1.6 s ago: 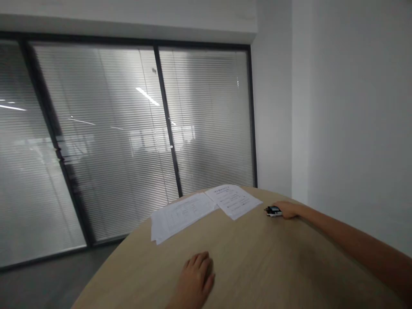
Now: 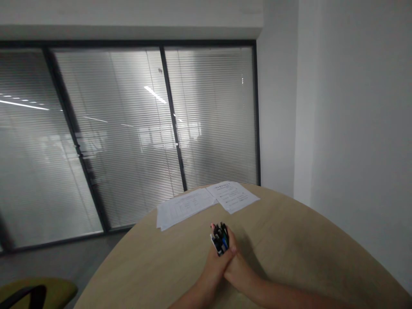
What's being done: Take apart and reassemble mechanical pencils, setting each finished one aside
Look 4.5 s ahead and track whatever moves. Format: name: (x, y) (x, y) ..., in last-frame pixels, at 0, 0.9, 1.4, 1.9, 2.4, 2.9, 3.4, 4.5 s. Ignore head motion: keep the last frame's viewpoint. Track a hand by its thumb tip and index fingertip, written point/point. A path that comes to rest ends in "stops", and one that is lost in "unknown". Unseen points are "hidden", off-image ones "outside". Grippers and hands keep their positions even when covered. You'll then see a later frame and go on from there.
bunch of assorted mechanical pencils: (221, 240) (221, 250) (221, 254) (222, 256) (224, 257) (222, 264) (210, 254) (213, 248)
left hand: (234, 247)/(226, 231) (233, 254)/(226, 238) (225, 245)/(226, 242) (217, 237)/(225, 239) (231, 248)/(227, 242) (227, 246)/(231, 247) (213, 237)/(217, 244) (220, 239)/(222, 245)
right hand: (215, 257)/(219, 226) (217, 272)/(215, 236) (218, 255)/(217, 240) (225, 245)/(223, 236) (228, 239)/(219, 244) (225, 248)/(218, 241) (220, 275)/(208, 252) (216, 270)/(215, 245)

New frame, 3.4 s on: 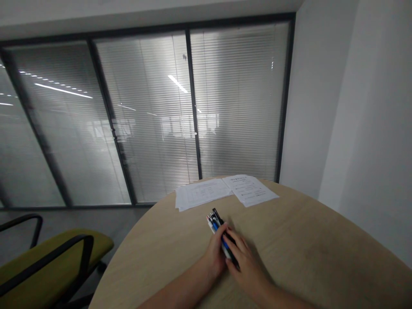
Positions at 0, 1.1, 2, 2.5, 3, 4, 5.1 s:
bunch of assorted mechanical pencils: (223, 239) (226, 234) (195, 207) (180, 217) (184, 221) (180, 226) (183, 226)
left hand: (227, 224)/(231, 231) (234, 227)/(236, 233) (194, 216)/(195, 207) (185, 219)/(181, 216) (195, 229)/(186, 211) (199, 229)/(203, 220) (192, 218)/(192, 219)
right hand: (231, 259)/(221, 237) (228, 254)/(228, 232) (233, 249)/(228, 236) (232, 251)/(226, 242) (231, 251)/(225, 243) (233, 257)/(225, 249) (232, 257)/(223, 248)

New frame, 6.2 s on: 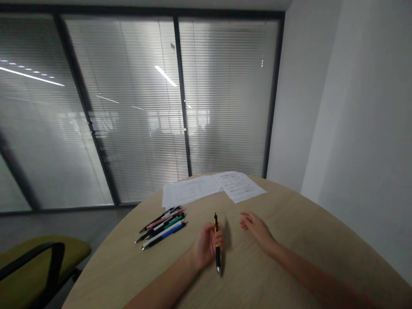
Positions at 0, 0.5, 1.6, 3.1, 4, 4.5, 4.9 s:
yellow mechanical pencil barrel: (217, 242) (233, 250) (207, 240) (219, 227) (231, 219) (228, 218) (230, 214)
small metal cone tip: (220, 272) hidden (218, 264) hidden hidden (248, 217) (248, 217)
black grip sleeve: (218, 257) (234, 271) (213, 252) (230, 234) (244, 218) stops
left hand: (219, 223)/(219, 226) (237, 239)/(239, 239) (198, 210)/(197, 228) (215, 219)/(218, 217) (217, 219)/(215, 221) (212, 211)/(210, 226) (221, 222)/(217, 215)
right hand: (245, 217)/(241, 214) (236, 232)/(234, 244) (258, 210)/(254, 215) (236, 238)/(239, 245) (251, 213)/(252, 226) (247, 219)/(246, 222) (249, 215)/(250, 225)

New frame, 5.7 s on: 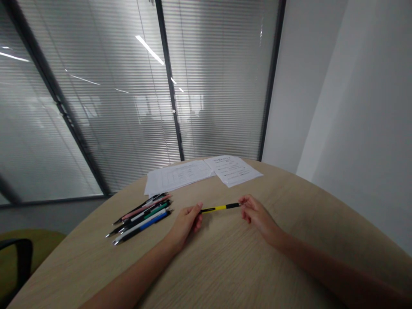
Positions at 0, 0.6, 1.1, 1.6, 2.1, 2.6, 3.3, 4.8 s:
yellow mechanical pencil barrel: (220, 208) (219, 207) (218, 207) (214, 203) (211, 200) (212, 201) (217, 205) (233, 228)
small metal cone tip: (241, 203) (242, 204) (242, 204) (242, 199) (239, 203) (256, 205) stops
black grip sleeve: (232, 205) (233, 205) (233, 205) (227, 200) (225, 196) (226, 197) (232, 203) (246, 229)
left hand: (204, 202)/(201, 221) (206, 205)/(203, 216) (206, 204)/(201, 217) (201, 200)/(198, 215) (199, 199)/(197, 213) (199, 200)/(198, 214) (204, 203)/(202, 217) (215, 230)/(215, 230)
right hand: (242, 206)/(239, 203) (243, 201)/(243, 212) (243, 200)/(241, 211) (242, 199)/(243, 208) (240, 205)/(241, 208) (260, 203)/(258, 206) (242, 205)/(239, 203) (253, 196)/(252, 197)

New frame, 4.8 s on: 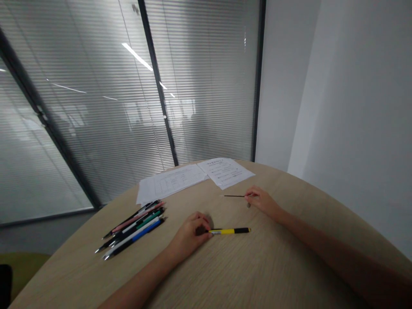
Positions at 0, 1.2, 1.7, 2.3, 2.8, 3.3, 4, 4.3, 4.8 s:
yellow mechanical pencil barrel: (229, 231) (227, 232) (227, 232) (227, 232) (226, 225) (219, 218) (215, 208) (208, 202) (205, 202)
thin dark refill tube: (236, 196) (220, 209) (211, 205) (211, 212) stops
black grip sleeve: (241, 230) (241, 230) (241, 230) (241, 230) (238, 226) (234, 213) (234, 200) (241, 191) (242, 198)
left hand: (210, 235)/(210, 235) (201, 217)/(202, 222) (197, 214)/(196, 217) (194, 219)/(196, 221) (211, 230)/(214, 225) (204, 225)/(210, 222) (199, 215)/(201, 213) (196, 210)/(195, 209) (193, 207)/(191, 206)
right hand: (247, 197)/(246, 198) (236, 206)/(236, 209) (238, 207)/(235, 207) (237, 208)/(233, 208) (232, 229)/(234, 226) (232, 217)/(233, 214) (239, 200)/(238, 200) (246, 192)/(244, 193) (244, 197)/(241, 195)

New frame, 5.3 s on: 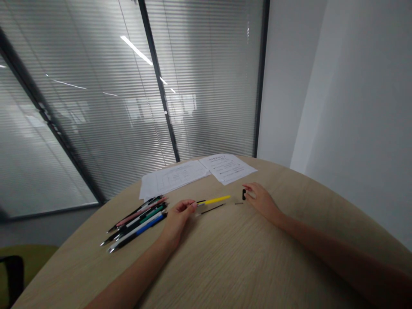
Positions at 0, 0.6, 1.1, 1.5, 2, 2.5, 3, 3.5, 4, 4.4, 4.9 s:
yellow mechanical pencil barrel: (212, 201) (206, 205) (206, 211) (211, 206) (223, 213) (220, 209) (223, 208) (222, 209) (224, 209) (232, 218) (224, 225)
small white plastic tube: hidden hidden (298, 268) (298, 268) (298, 268) (298, 268) (298, 268) (297, 272) (266, 228) (245, 204) (246, 204)
left hand: (197, 204)/(196, 204) (193, 198)/(188, 186) (193, 197)/(188, 190) (194, 200)/(190, 193) (211, 214)/(207, 210) (208, 212)/(203, 209) (208, 210)/(203, 210) (206, 210)/(203, 210) (207, 209)/(204, 210) (216, 219)/(213, 219) (205, 233)/(212, 229)
right hand: (247, 195)/(242, 188) (246, 194)/(240, 189) (241, 203)/(236, 201) (236, 221)/(233, 213) (237, 216)/(236, 213) (242, 198)/(239, 199) (288, 248)/(281, 256) (301, 261)/(288, 268) (268, 228)/(266, 230) (245, 204)/(244, 209) (248, 205)/(244, 210)

